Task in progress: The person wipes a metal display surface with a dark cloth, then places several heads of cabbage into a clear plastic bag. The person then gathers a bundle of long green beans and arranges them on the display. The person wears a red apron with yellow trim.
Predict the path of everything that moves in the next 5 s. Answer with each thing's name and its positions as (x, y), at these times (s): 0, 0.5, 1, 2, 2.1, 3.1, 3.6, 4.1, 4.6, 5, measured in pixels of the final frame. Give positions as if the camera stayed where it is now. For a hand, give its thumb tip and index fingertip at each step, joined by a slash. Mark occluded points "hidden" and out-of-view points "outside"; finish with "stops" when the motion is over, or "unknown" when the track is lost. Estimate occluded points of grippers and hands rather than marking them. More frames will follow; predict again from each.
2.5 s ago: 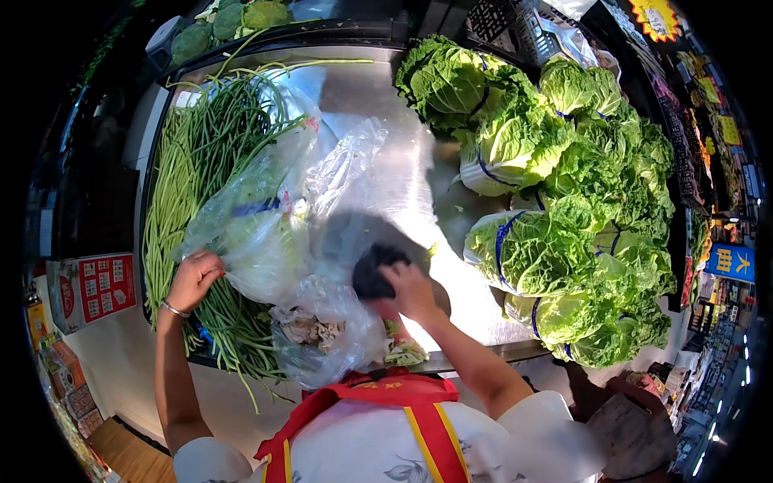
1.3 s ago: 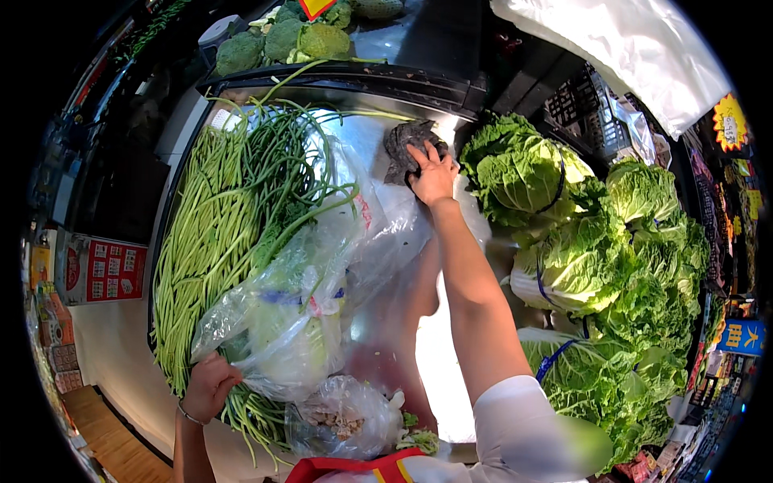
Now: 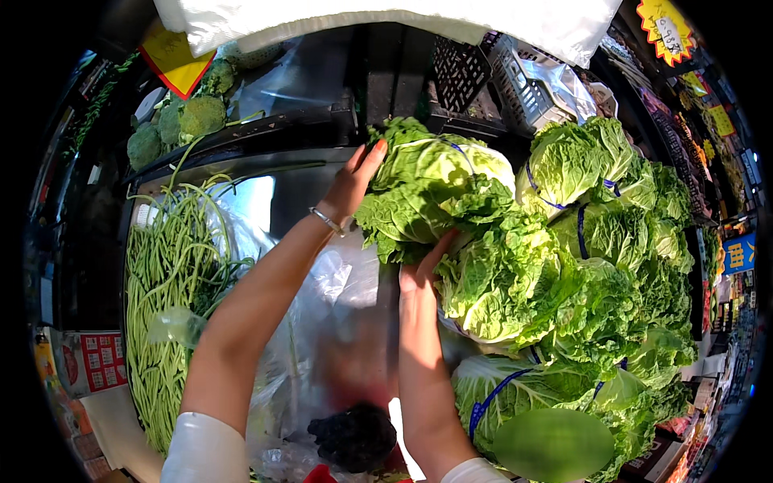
dark cloth: (354, 437) (354, 437) (354, 437) (353, 193) (344, 222) (363, 466) (369, 460) stops
napa cabbage with blue band: (432, 193) (501, 143) (498, 168) (467, 176) stops
napa cabbage with blue band: (228, 397) (228, 397) (228, 397) (228, 397) (228, 397) (228, 397) (233, 375) (246, 361) (246, 461) outside
left hand: (385, 145)/(382, 142) (432, 77)/(437, 80) (452, 179)/(440, 162) (226, 370)/(239, 345) (207, 363)/(219, 342) (207, 428)/(195, 415) (214, 392)/(194, 376) (218, 365)/(210, 352) (216, 463)/(205, 439) outside
right hand: (462, 229)/(450, 213) (481, 206)/(446, 172) (394, 333)/(400, 315) (338, 221)/(347, 189) (335, 252)/(336, 221) outside/(358, 471) (271, 367)/(286, 347) (245, 378)/(260, 356) outside/(254, 454) outside

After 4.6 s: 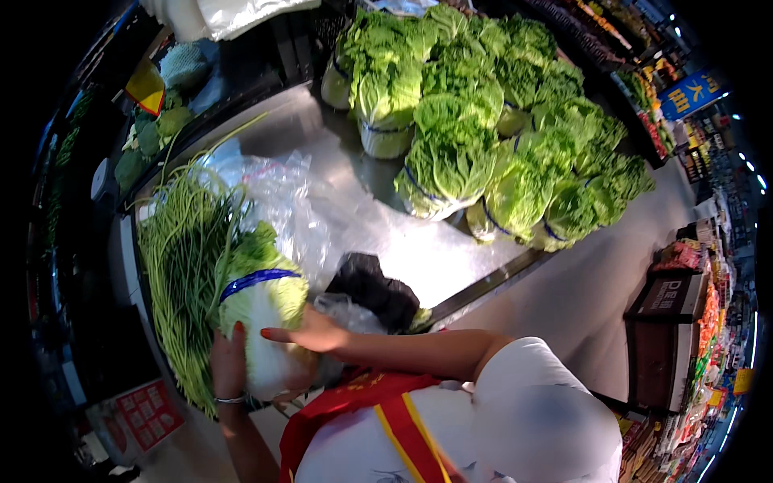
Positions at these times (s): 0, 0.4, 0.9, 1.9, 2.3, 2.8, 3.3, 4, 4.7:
napa cabbage with blue band: (266, 312) (380, 266) (472, 245) (489, 257) (487, 259) (491, 260) (464, 243) (487, 250) (474, 249)
left hand: (241, 326)/(231, 324) (381, 366)/(300, 312) (455, 283)/(438, 229) (305, 315)/(263, 289) (357, 311)/(336, 274) (447, 293)/(451, 228) (458, 287)/(428, 252) (461, 280)/(435, 232) (389, 319)/(394, 280)
right hand: (266, 333)/(272, 304) (409, 361)/(409, 290) (468, 274)/(475, 251) (475, 293)/(477, 277) (481, 290)/(493, 271) (517, 286)/(509, 272) (501, 230)/(486, 225) (474, 293)/(480, 268) (470, 305)/(483, 288)

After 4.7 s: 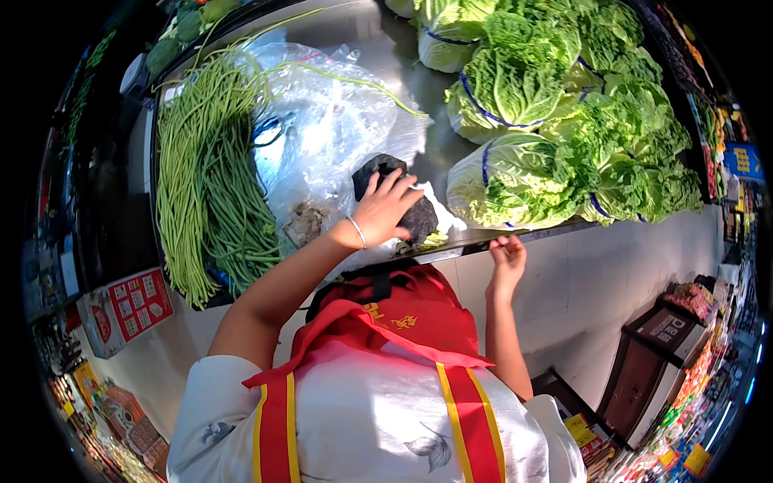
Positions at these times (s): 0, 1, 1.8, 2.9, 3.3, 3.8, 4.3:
dark cloth: (396, 197) (288, 250) (288, 250) (288, 250) (340, 182) (311, 192) (352, 184)
large clear plastic bag: (329, 121) (329, 121) (329, 121) (292, 114) (289, 133) stops
small clear bag of scraps: (309, 222) (305, 215) (318, 194) (409, 99) (400, 88) stops
crumpled translucent plastic bag: (345, 242) (345, 242) (345, 242) (345, 242) (350, 228) (246, 203) (138, 241)
left hand: (401, 231)/(417, 191) (273, 204)/(256, 181) (268, 187)/(277, 193) (299, 167)/(296, 145) (346, 220)/(348, 208) (262, 194)/(276, 174) (125, 225)/(129, 198)
right hand: (490, 243)/(508, 230) (365, 185)/(360, 172) (404, 175)/(398, 156) (425, 124)/(453, 109) (413, 179)/(412, 158) (384, 194)/(391, 150) (374, 157)/(371, 157)

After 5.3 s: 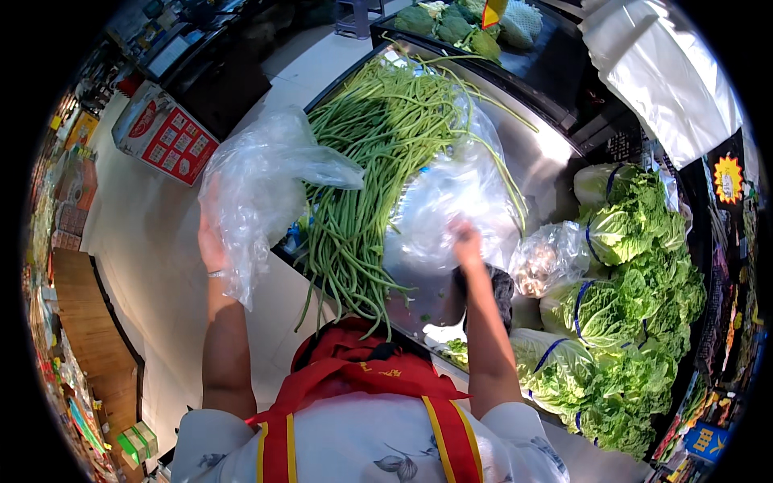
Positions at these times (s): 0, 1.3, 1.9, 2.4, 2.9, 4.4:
crumpled translucent plastic bag: (266, 187) (167, 182) (147, 135) (84, 120) (130, 117) hidden
thick bundle of long green beans: (344, 115) (344, 115) (344, 115) (344, 115) (344, 115) (331, 143)
left hand: (207, 200)/(223, 176) (146, 171)/(159, 163) (151, 162)/(155, 159) (93, 139)/(86, 144) (150, 107)/(143, 101) (288, 205)/(295, 179)
right hand: (451, 229)/(460, 216) (210, 183)/(210, 172) (161, 170)/(165, 163) (184, 124)/(184, 118) (184, 150)/(191, 146) (291, 221)/(313, 233)

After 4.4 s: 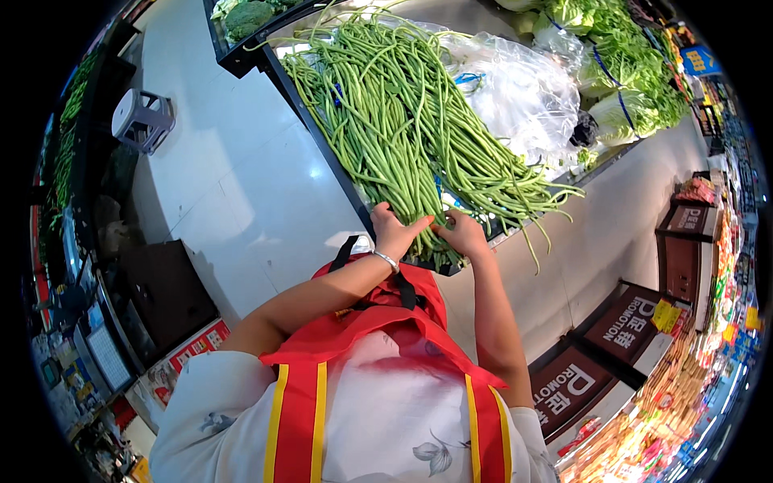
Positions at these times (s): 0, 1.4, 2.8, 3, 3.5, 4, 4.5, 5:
thick bundle of long green beans: (374, 145) (398, 158) (414, 145) (420, 148) (383, 161) (377, 163) (368, 159) (368, 159)
bundle of long green beans: (453, 145) (453, 145) (453, 145) (453, 145) (453, 145) (453, 145) (481, 141) (467, 147)
bundle of long green beans: (477, 135) (477, 135) (477, 135) (477, 135) (477, 135) (477, 135) (477, 135) (496, 142)
left hand: (429, 221)/(387, 205) (441, 216)/(403, 192) (461, 208)/(417, 195) (443, 204)/(420, 210) (384, 200)/(412, 196) (394, 228)/(394, 223) (481, 214)/(497, 184) (464, 222)/(490, 188)
right hand: (433, 230)/(449, 215) (451, 191)/(431, 198) (477, 170)/(459, 177) (487, 161)/(459, 191) (432, 203)/(431, 180) (443, 228)/(440, 204) (492, 213)/(494, 194) (521, 192)/(522, 179)

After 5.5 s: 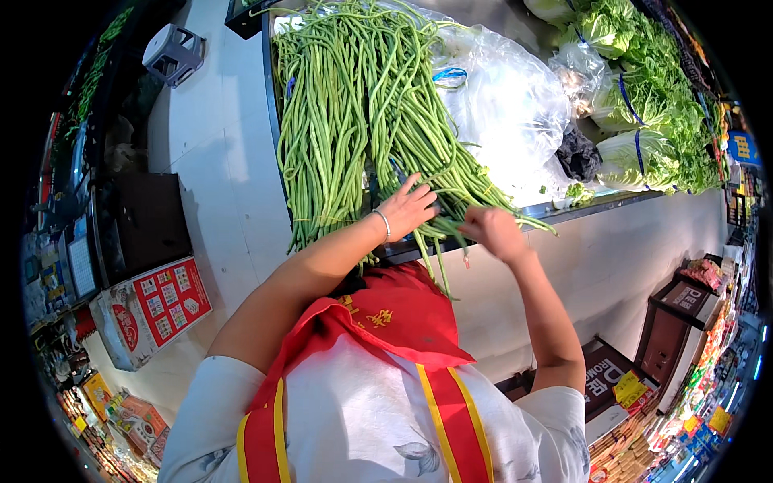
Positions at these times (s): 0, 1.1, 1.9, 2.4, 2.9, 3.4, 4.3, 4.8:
bundle of long green beans: (408, 145) (396, 148) (371, 149) (379, 160) (364, 164) (342, 185) stops
bundle of long green beans: (444, 145) (455, 158) (472, 121) (428, 146) (361, 133) (373, 89) (477, 167) hidden
left hand: (420, 215)/(433, 209) (421, 183)/(431, 189) (395, 167)/(414, 184) (406, 186)/(425, 198) (337, 144)/(377, 147) (342, 93)/(382, 91) (359, 85)/(329, 51) (388, 55)/(386, 69)
right hand: (462, 229)/(477, 225) (432, 208)/(442, 194) (505, 164)/(504, 168) (421, 207)/(438, 195) (414, 195)/(421, 183) (454, 168)/(452, 155) (526, 225)/(477, 204) unknown

